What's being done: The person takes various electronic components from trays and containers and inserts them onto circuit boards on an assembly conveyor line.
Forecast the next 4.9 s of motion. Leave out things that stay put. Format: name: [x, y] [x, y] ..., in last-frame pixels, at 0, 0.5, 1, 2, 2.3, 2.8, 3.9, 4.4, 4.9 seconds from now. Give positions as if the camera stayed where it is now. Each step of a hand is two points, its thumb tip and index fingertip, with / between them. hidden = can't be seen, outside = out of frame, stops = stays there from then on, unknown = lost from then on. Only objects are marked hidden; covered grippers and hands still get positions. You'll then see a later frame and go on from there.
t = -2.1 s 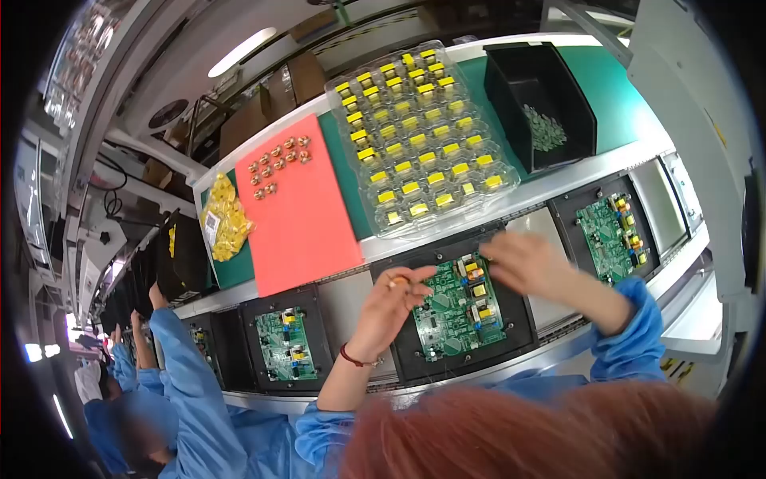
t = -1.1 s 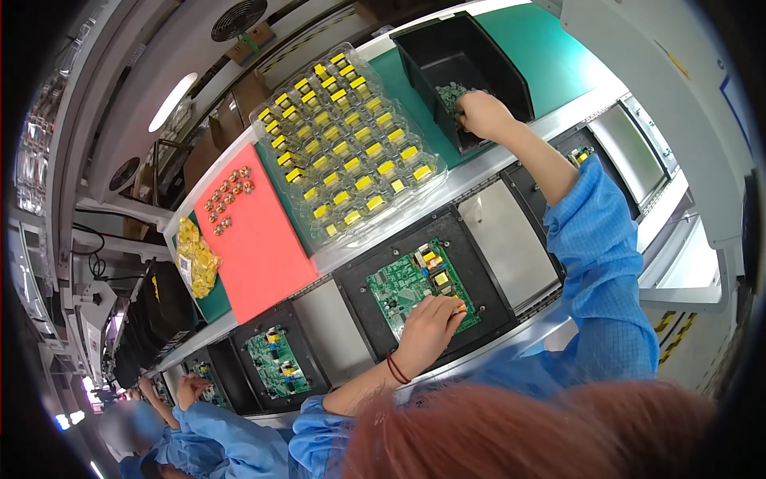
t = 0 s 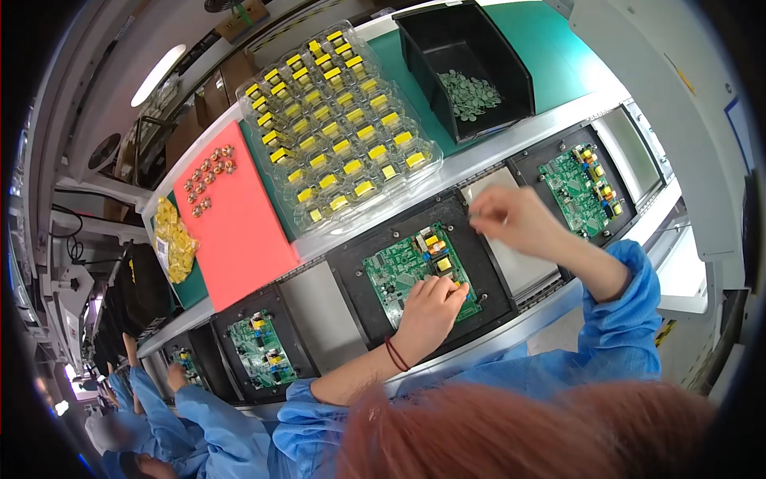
green disc component: [472, 217] [468, 276] [472, 271] hidden hidden hidden hidden hidden hidden
yellow-topped transformer: hidden hidden hidden [299, 67] [318, 82] [506, 264] [498, 271] [500, 290] [507, 289]
left hand: [461, 301]/[464, 289] [416, 295]/[415, 274] [282, 297]/[277, 281] [214, 206]/[200, 198] [212, 207]/[196, 200] [210, 203]/[196, 194] [200, 299]/[202, 299] [243, 307]/[252, 312] [236, 315]/[253, 313]
right hand: [479, 221]/[479, 211] [474, 281]/[470, 275] [481, 282]/[474, 274] [311, 70]/[332, 61] [320, 74]/[344, 64] [507, 266]/[501, 252] [518, 304]/[507, 292] [518, 292]/[504, 276] [318, 374]/[311, 362]

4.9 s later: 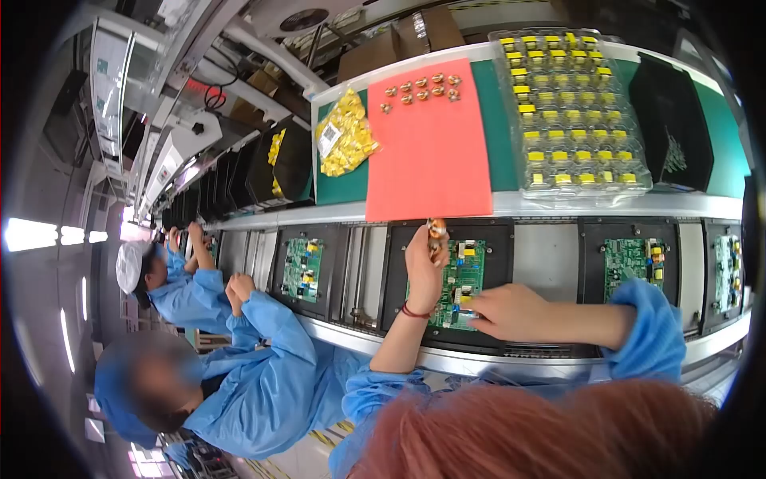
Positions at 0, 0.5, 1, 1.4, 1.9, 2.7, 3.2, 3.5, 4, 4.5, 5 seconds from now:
yellow-topped transformer: [671, 316] [689, 312] [707, 307] stops
copper wire coil: [437, 228] [493, 234] [513, 229] [486, 207] [518, 204] [442, 216] [432, 210] [430, 212] [443, 225] [518, 252] [551, 253]
copper wire coil: [436, 248] [449, 241] [464, 234] [476, 227] [460, 231] [436, 237] [435, 229] [431, 229] [463, 241] [496, 254] hidden
green disc component: hidden hidden hidden hidden hidden hidden hidden hidden [700, 137] [612, 258] [616, 262]
left hand: [422, 229]/[441, 236] [469, 239]/[480, 235] [490, 232]/[493, 226] [469, 202]/[486, 213] [494, 202]/[500, 215] [421, 216]/[444, 215] [423, 211]/[444, 216] [421, 211]/[435, 208] [427, 214]/[440, 216] [510, 254]/[514, 239] [540, 266]/[543, 253]
right hand: [474, 326]/[471, 312] [454, 333]/[454, 316] [464, 319]/[469, 317] [478, 289]/[482, 292] [471, 299]/[466, 292] [702, 163]/[699, 150] [668, 154]/[663, 142] [666, 145]/[666, 134] [702, 142]/[700, 134] [617, 254]/[614, 251] [619, 259]/[620, 257]

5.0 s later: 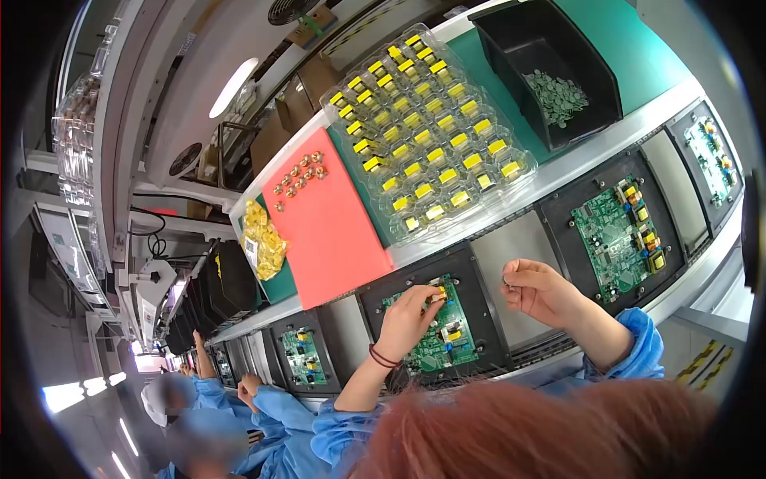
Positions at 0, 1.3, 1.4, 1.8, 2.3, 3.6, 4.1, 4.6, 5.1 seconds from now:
copper wire coil: [438, 296] [454, 290] [455, 290] [461, 289] [468, 285] [521, 261] stops
green disc component: [507, 280] [507, 279] [507, 280] [506, 282] [499, 284] [479, 271] [488, 264] [495, 263] [499, 262]
left hand: [441, 306]/[438, 293] [459, 302]/[457, 293] [460, 302]/[459, 292] [469, 297]/[469, 287] [476, 296]/[472, 288] [420, 312]/[414, 298] [401, 306]/[400, 295] [409, 311]/[416, 288] [413, 320]/[419, 292]
right hand: [511, 275]/[510, 274] [509, 282]/[507, 276] [508, 281]/[506, 278] [510, 282]/[505, 281] [510, 280]/[498, 276] [481, 264]/[485, 261] [490, 271]/[488, 263] [500, 266]/[499, 258] [505, 268]/[504, 261]

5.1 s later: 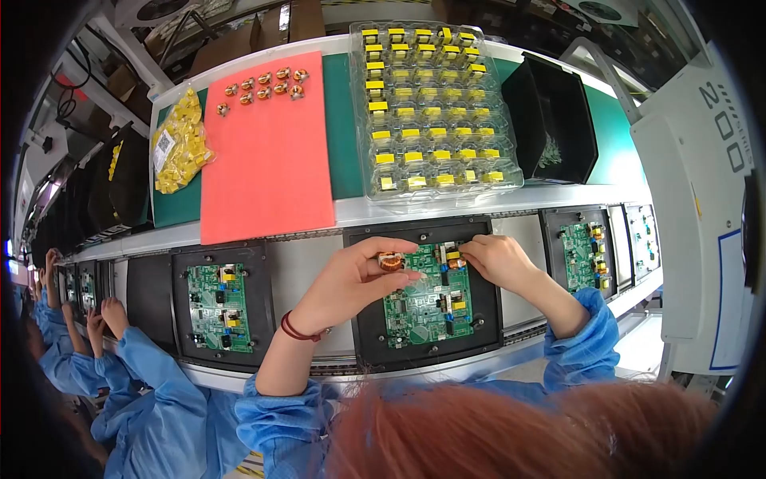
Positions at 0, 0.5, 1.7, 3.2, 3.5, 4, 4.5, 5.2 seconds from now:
copper wire coil: [390, 261] [398, 261] [508, 305] [515, 292] [514, 292] [521, 296] stops
green disc component: hidden hidden [508, 251] [507, 285] [505, 287] [505, 288] hidden hidden
left hand: [404, 281]/[414, 251] [398, 273]/[408, 253] [489, 319]/[490, 307] [502, 308]/[503, 302] [499, 309]/[503, 302] [407, 258]/[416, 249] [298, 250]/[291, 231] [261, 264]/[247, 234]
right hand: [467, 259]/[466, 253] [475, 257]/[476, 253] [511, 257]/[506, 245] [511, 290]/[511, 285] [509, 291]/[509, 288] [509, 291]/[505, 291] [465, 112]/[466, 106] [369, 115]/[394, 103]

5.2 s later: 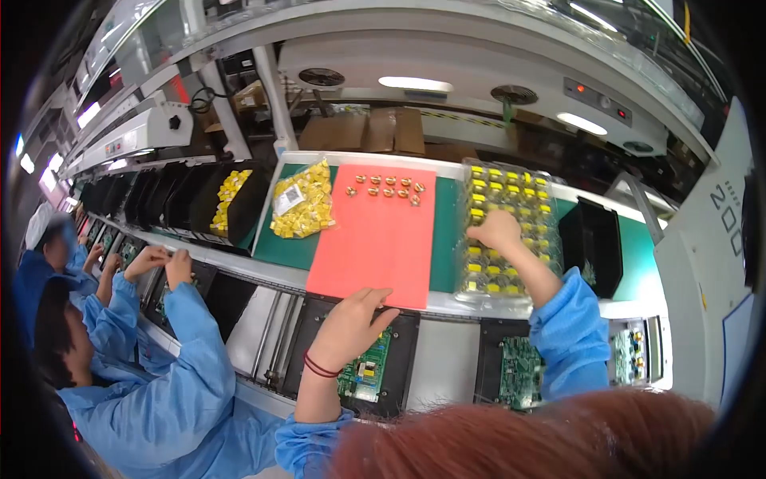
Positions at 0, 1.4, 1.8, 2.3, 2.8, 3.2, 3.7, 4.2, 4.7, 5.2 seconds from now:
yellow-topped transformer: [474, 238] [566, 363] [566, 361] hidden hidden hidden [592, 358] stops
yellow-topped transformer: hidden hidden hidden hidden [475, 218] [482, 209] [619, 361] [588, 389] [591, 377] [593, 379]
copper wire coil: [415, 200] [411, 205] [414, 210] [414, 210] [416, 211] [416, 211] [419, 210] [408, 268] [413, 318] [441, 348]
left hand: [392, 314]/[386, 291] [424, 219]/[420, 207] [417, 216]/[412, 207] [416, 216]/[411, 209] [417, 216]/[411, 209] [417, 216]/[413, 211] [422, 213]/[417, 210] [406, 272]/[405, 260] [412, 325]/[413, 314] [437, 354]/[441, 344]
right hand: [472, 233]/[488, 226] [567, 370]/[566, 356] [570, 368]/[566, 356] [521, 234]/[524, 218] [470, 214]/[491, 217] [487, 215]/[499, 218] [625, 361]/[616, 352] [589, 401]/[590, 388] [594, 397]/[592, 384] [594, 398]/[592, 387]

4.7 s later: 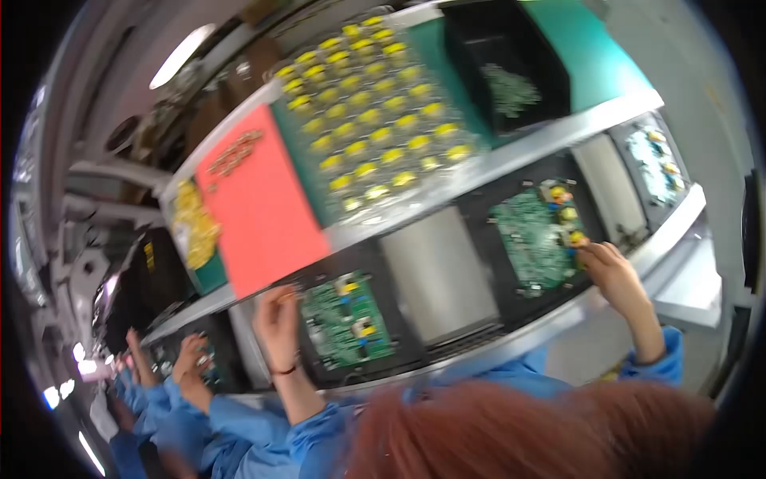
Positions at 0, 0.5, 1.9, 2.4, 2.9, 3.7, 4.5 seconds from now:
copper wire coil: [291, 292] [341, 300] [375, 292] [372, 292] [356, 292] [327, 325] [327, 325]
green disc component: hidden hidden hidden hidden hidden [503, 75] [403, 256]
left hand: [292, 300]/[288, 288] [347, 305]/[342, 296] [375, 294]/[369, 288] [378, 292]/[375, 284] [383, 290]/[381, 289] [329, 287]/[319, 270] [303, 288]/[302, 270]
right hand: [592, 272]/[583, 254] [595, 270]/[585, 256] [497, 102]/[499, 91] [498, 103]/[499, 100] [490, 94]/[477, 82] [505, 76]/[500, 67] [408, 258]/[405, 247]

